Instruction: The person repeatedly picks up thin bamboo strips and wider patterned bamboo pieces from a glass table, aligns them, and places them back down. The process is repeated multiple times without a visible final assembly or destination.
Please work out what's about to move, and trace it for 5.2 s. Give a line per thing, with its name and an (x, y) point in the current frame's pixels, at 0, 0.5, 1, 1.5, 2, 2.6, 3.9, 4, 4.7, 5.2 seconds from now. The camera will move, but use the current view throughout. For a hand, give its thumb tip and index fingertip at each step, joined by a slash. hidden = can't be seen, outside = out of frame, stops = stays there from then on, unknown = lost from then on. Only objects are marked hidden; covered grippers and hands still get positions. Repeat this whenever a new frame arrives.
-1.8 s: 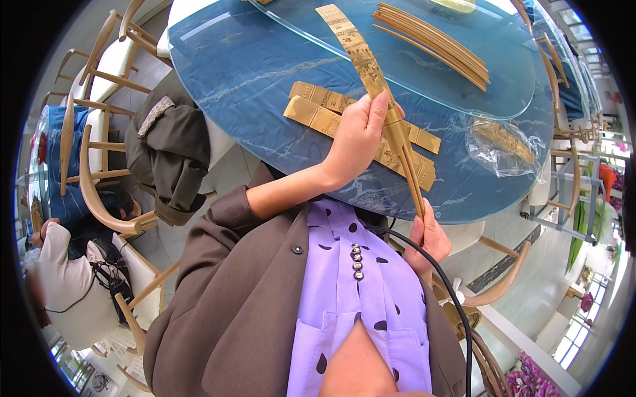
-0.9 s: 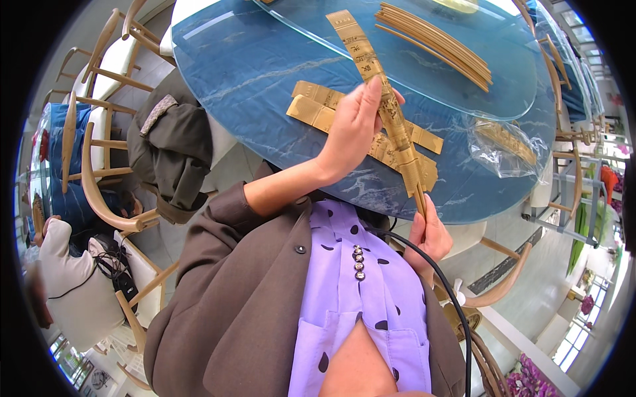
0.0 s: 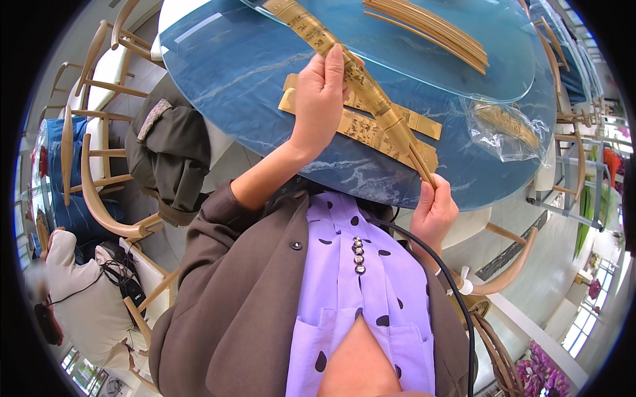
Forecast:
gold printed paper chopstick sleeve: (356, 75) (365, 79) (372, 80) (366, 77) (371, 85) (371, 104) (367, 99) (367, 97) (366, 90) (382, 68)
pair of wooden chopsticks: (415, 159) (425, 174) (428, 178) (420, 181) (426, 187) (384, 187) (377, 182) hidden hidden hidden
left hand: (336, 48)/(360, 64) (347, 49)/(372, 69) (365, 63)/(375, 86) (345, 56)/(346, 80) (357, 69)/(355, 90) (361, 46)/(377, 70) (363, 47)/(375, 70) (367, 49)/(378, 74) (367, 56)/(375, 82) (386, 92)/(385, 105)
right hand: (421, 180)/(426, 176) (424, 183)/(426, 179) (421, 182)/(425, 178) (414, 190)/(414, 188) (416, 191)/(418, 191) (382, 194)/(397, 181) (372, 185)/(388, 167) (371, 187)/(382, 169) (364, 193)/(370, 185) (373, 156)/(368, 162)

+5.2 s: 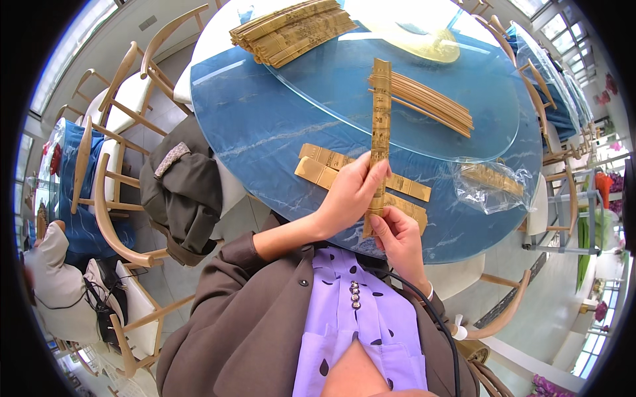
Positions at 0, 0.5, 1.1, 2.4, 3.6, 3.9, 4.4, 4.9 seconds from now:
gold printed paper chopstick sleeve: (381, 142) (320, 75) (295, 32) hidden hidden hidden hidden hidden
pair of wooden chopsticks: hidden hidden hidden (420, 107) (414, 131) (412, 131) (447, 177) (442, 203)
left hand: (383, 163)/(382, 174) (303, 87)/(299, 87) (286, 38)/(283, 23) (370, 201)/(370, 190) (369, 115)/(372, 100) (373, 119)/(369, 110) (399, 156)/(392, 137) (401, 192)/(401, 175)
right hand: (371, 217)/(367, 222) (365, 205)/(361, 203) (376, 201)/(372, 201) (413, 110)/(418, 104) (410, 127)/(409, 121) (409, 129)/(411, 124) (439, 175)/(442, 169) (430, 195)/(431, 196)

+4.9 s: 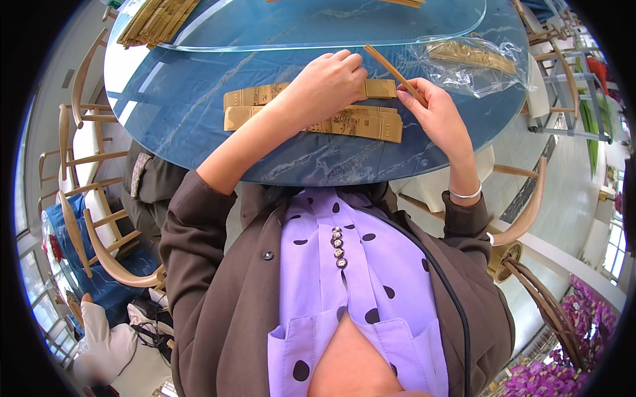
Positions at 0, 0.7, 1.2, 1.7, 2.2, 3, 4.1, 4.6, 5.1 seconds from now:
gold printed paper chopstick sleeve: (308, 91) (301, 96) (296, 97) (298, 96) (294, 95) (290, 93) (290, 91) (310, 66) (299, 66)
pair of wooden chopsticks: (417, 96) (415, 89) (402, 91) (403, 88) (403, 91) (450, 110) (436, 115) (432, 120) (397, 136)
left hand: (362, 99)/(354, 79) (369, 110)/(371, 75) (377, 127)/(365, 97) (370, 125)/(362, 96) (372, 119)/(361, 96) (361, 105)/(351, 81) (365, 112)/(350, 86) (342, 117)/(340, 130) (339, 84)/(361, 98)
right hand: (397, 91)/(401, 92) (392, 92)/(387, 92) (380, 109)/(373, 108) (378, 106)/(381, 110) (376, 107)/(373, 107) (430, 103)/(442, 106) (418, 114)/(427, 112) (411, 115)/(419, 109) (380, 136)/(390, 117)

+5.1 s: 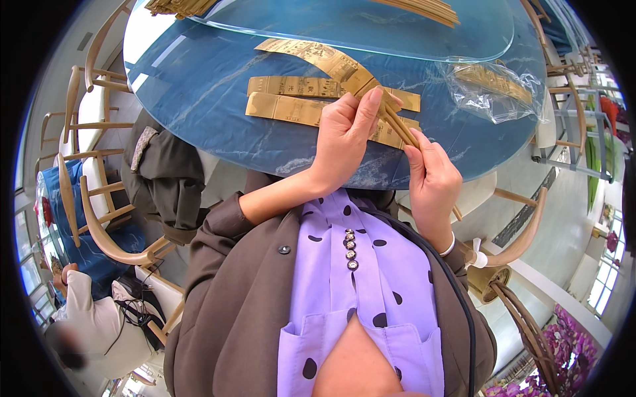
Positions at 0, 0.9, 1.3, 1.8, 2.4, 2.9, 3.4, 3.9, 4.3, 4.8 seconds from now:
gold printed paper chopstick sleeve: (336, 64) (300, 37) (300, 23) (304, 22) (322, 31) (275, 46) (276, 64) (289, 50) (286, 56) (295, 60)
pair of wooden chopsticks: (417, 149) (397, 145) (393, 139) (392, 135) (398, 137) (377, 94) (374, 106) (382, 108) (387, 109) (406, 119)
left hand: (374, 89)/(391, 106) (337, 68)/(363, 84) (348, 75)/(348, 97) (340, 62)/(339, 86) (353, 70)/(359, 86) (290, 44)/(328, 55) (293, 63)/(328, 70) (312, 60)/(329, 81) (278, 39)/(312, 50) (283, 46)/(310, 43)
right hand: (402, 146)/(413, 129) (406, 171)/(410, 144) (400, 166)/(405, 137) (397, 165)/(403, 135) (400, 159)/(405, 130) (433, 147)/(436, 132) (434, 144)/(431, 135) (422, 144)/(423, 132) (422, 134)/(420, 123) (429, 133)/(423, 124)

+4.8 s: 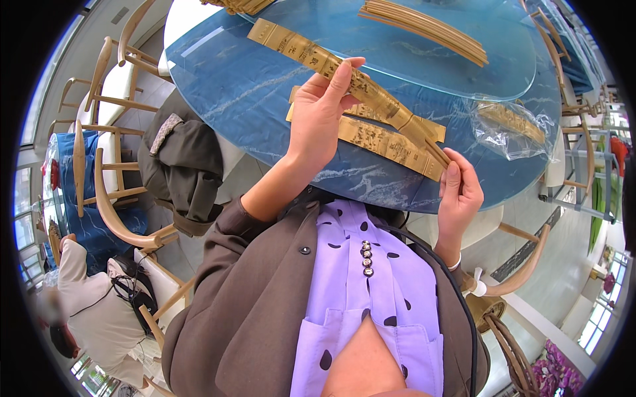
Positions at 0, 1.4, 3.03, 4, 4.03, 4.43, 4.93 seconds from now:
gold printed paper chopstick sleeve: (344, 77) (360, 90) (376, 71) outside outside outside hidden
pair of wooden chopsticks: (431, 147) (380, 180) hidden hidden hidden hidden hidden
left hand: (336, 62)/(360, 64) (351, 54)/(374, 57) (383, 95)/(400, 90) outside outside outside (374, 127)/(376, 118)
right hand: (451, 163)/(446, 154) (372, 191)/(390, 174) (379, 176)/(388, 160) (422, 130)/(427, 125) (422, 127)/(427, 122) (424, 88)/(425, 81) (419, 33)/(423, 29)

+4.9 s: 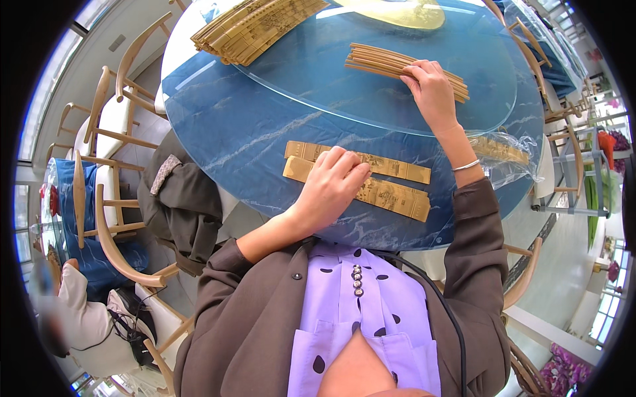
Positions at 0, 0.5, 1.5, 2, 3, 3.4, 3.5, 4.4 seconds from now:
pair of wooden chopsticks: (407, 74) (405, 80) (404, 98) (461, 162) (445, 182) stops
left hand: (364, 177)/(365, 169) (357, 182)/(360, 172) (372, 168)/(370, 159) (396, 176)/(391, 163) (411, 191)/(413, 167) (413, 186)/(406, 178) (412, 182)/(403, 178) (406, 206)/(406, 175)
right hand: (403, 77)/(407, 72) (398, 83)/(402, 77) (389, 94)/(397, 89) (444, 155)/(454, 157) (424, 180)/(420, 177) (424, 195)/(420, 190) (421, 198)/(418, 192) (424, 198)/(418, 182)

